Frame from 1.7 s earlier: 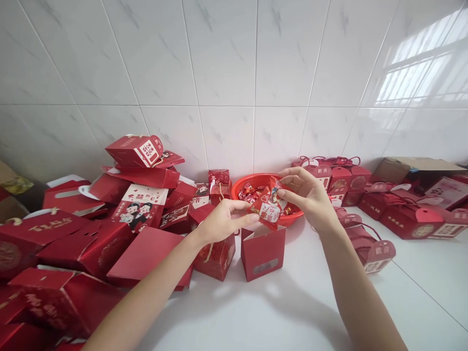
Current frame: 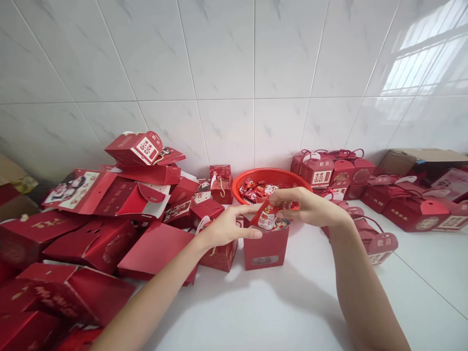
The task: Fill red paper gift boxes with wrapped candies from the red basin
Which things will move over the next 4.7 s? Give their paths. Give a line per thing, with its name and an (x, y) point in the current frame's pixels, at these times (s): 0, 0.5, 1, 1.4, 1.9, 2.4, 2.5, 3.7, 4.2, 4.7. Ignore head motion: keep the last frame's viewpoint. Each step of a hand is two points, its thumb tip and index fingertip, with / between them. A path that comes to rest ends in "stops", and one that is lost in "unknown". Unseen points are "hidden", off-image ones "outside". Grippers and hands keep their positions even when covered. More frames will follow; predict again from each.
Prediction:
red paper gift bag with window: (265, 245) (270, 244) (270, 244) (271, 261) (262, 258) (258, 263) (259, 260) hidden hidden (457, 275)
bunch of red and white candy packets: (269, 216) (272, 220) (259, 213) hidden hidden hidden hidden hidden hidden hidden
left hand: (263, 236)/(266, 209) (268, 235)/(271, 210) (267, 230)/(277, 213) (277, 229)/(286, 218) (264, 236)/(273, 208) (256, 244)/(272, 216) (253, 239)/(268, 218) (236, 214)/(242, 209) (214, 192)/(218, 191) (215, 221)/(214, 219)
right hand: (277, 214)/(274, 214) (279, 217)/(270, 219) (275, 219)/(266, 223) (283, 224)/(275, 226) (275, 232)/(275, 241) (266, 252)/(255, 253) (269, 240)/(260, 249) unknown

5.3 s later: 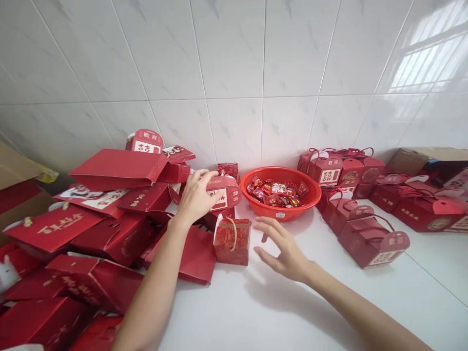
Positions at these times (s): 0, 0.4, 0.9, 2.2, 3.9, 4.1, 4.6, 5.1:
small red box with gold rope handle: (233, 240) (233, 229) (244, 219) stops
red gift box with arched end flaps: (218, 192) (215, 194) (267, 183) (273, 247) stops
handful of red wrapped candies: hidden hidden hidden hidden (297, 177) (297, 175) (293, 176) (283, 174)
left hand: (221, 191)/(218, 178) (219, 200)/(210, 178) (256, 208)/(237, 163) (256, 237)/(275, 222) (262, 208)/(268, 204) (262, 203)/(269, 198) (279, 180)/(277, 177) (277, 169)/(282, 160)
right hand: (259, 246)/(252, 229) (245, 246)/(233, 239) (288, 183)/(279, 176) (285, 207)/(279, 205) (297, 167)/(299, 169) (298, 167)/(299, 169) (296, 170)/(295, 170) (286, 167)/(286, 167)

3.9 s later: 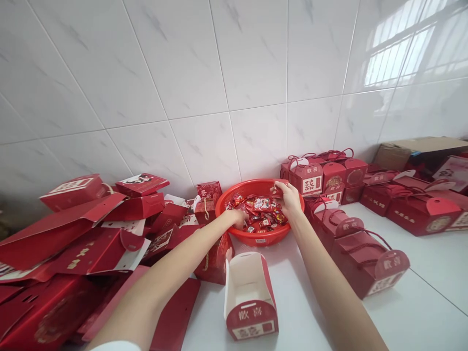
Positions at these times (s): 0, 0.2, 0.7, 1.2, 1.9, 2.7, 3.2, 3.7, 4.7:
red gift box with arched end flaps: (249, 297) (249, 297) (249, 297) (249, 297) (249, 297) (249, 297) (249, 297) (252, 298) (256, 306)
handful of red wrapped candies: (276, 192) (276, 191) (272, 192) (257, 194) (265, 184) (282, 179) (276, 183) (238, 226) (221, 329)
left hand: (245, 232)/(251, 225) (243, 226)/(252, 219) (255, 200)/(254, 196) (250, 189)/(253, 178) (266, 191)/(259, 168) (256, 221)/(267, 211) (257, 221)/(256, 220) (239, 277)/(237, 277) (225, 292)/(238, 279)
right hand: (274, 181)/(277, 184) (275, 181)/(276, 183) (273, 185)/(272, 185) (260, 185)/(260, 185) (257, 184)/(264, 181) (274, 174)/(280, 174) (267, 180)/(273, 178) (236, 236)/(239, 224) (235, 287)/(232, 277)

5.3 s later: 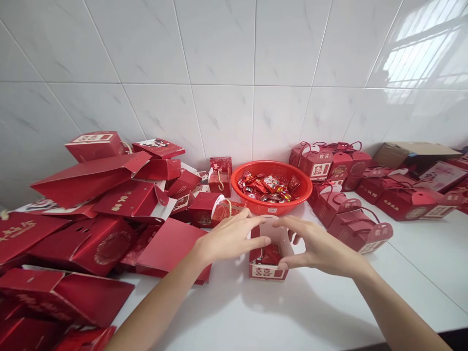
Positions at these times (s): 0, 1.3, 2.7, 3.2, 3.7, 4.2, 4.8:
red gift box with arched end flaps: (268, 253) (273, 257) (375, 195) (366, 193) (360, 189) (368, 189) (368, 189)
red cube gift box with red cord handles: (204, 208) (204, 208) (204, 208) (204, 208) (204, 208) (204, 208) (212, 201)
left hand: (270, 239)/(272, 219) (276, 240)/(274, 254) (285, 244)/(288, 234) (279, 244)/(285, 228) (239, 202)/(244, 196) (209, 195)/(210, 188) (218, 197)/(207, 187)
right hand: (277, 266)/(265, 226) (265, 269)/(275, 237) (364, 191)/(370, 183) (357, 187)/(373, 183) (358, 187)/(362, 192) (345, 158)/(347, 155) (263, 208)/(260, 208)

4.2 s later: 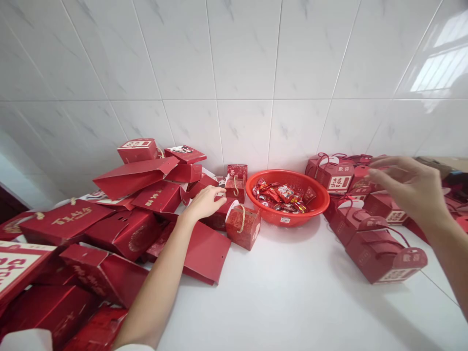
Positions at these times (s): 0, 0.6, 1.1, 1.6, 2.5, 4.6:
red cube gift box with red cord handles: (218, 214) (227, 205) (266, 206) (296, 269) (268, 256) (277, 244)
left hand: (226, 199)/(227, 192) (233, 201)/(224, 191) (236, 179)/(260, 194) (281, 220)/(280, 244) (269, 237)/(260, 251) (264, 254)/(270, 223)
right hand: (366, 171)/(369, 168) (276, 215)/(274, 216) (278, 217)/(293, 171) (308, 223)/(305, 233) (278, 228)/(272, 224) (293, 255)/(287, 222)

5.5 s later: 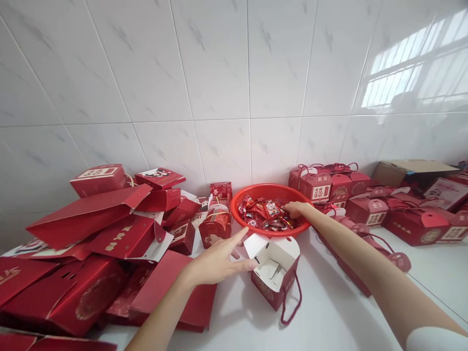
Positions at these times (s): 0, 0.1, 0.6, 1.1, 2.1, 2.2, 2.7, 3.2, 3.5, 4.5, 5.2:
bunch of red and yellow candy packets: hidden hidden hidden (285, 218) (250, 236) (245, 239) (234, 225) (236, 228) (236, 228) (239, 237) (256, 236)
white and red candy packet: hidden hidden hidden hidden hidden hidden hidden hidden (279, 209) (267, 235) (272, 275)
left hand: (258, 262)/(251, 227) (258, 265)/(255, 229) (259, 264)/(257, 234) (256, 256)/(254, 232) (254, 230)/(253, 217) (254, 233)/(253, 221) (240, 215)/(235, 211) (242, 218)/(236, 214) (241, 218)/(236, 213) (247, 225)/(244, 211) (259, 237)/(252, 213)
right hand: (286, 218)/(283, 213) (296, 223)/(286, 215) (293, 222)/(284, 218) (280, 211)/(275, 209) (246, 224)/(235, 205) (238, 223)/(232, 206) (276, 201)/(274, 202) (272, 216)/(273, 212) (276, 211)/(276, 210) (275, 233)/(265, 229) (264, 243)/(257, 228)

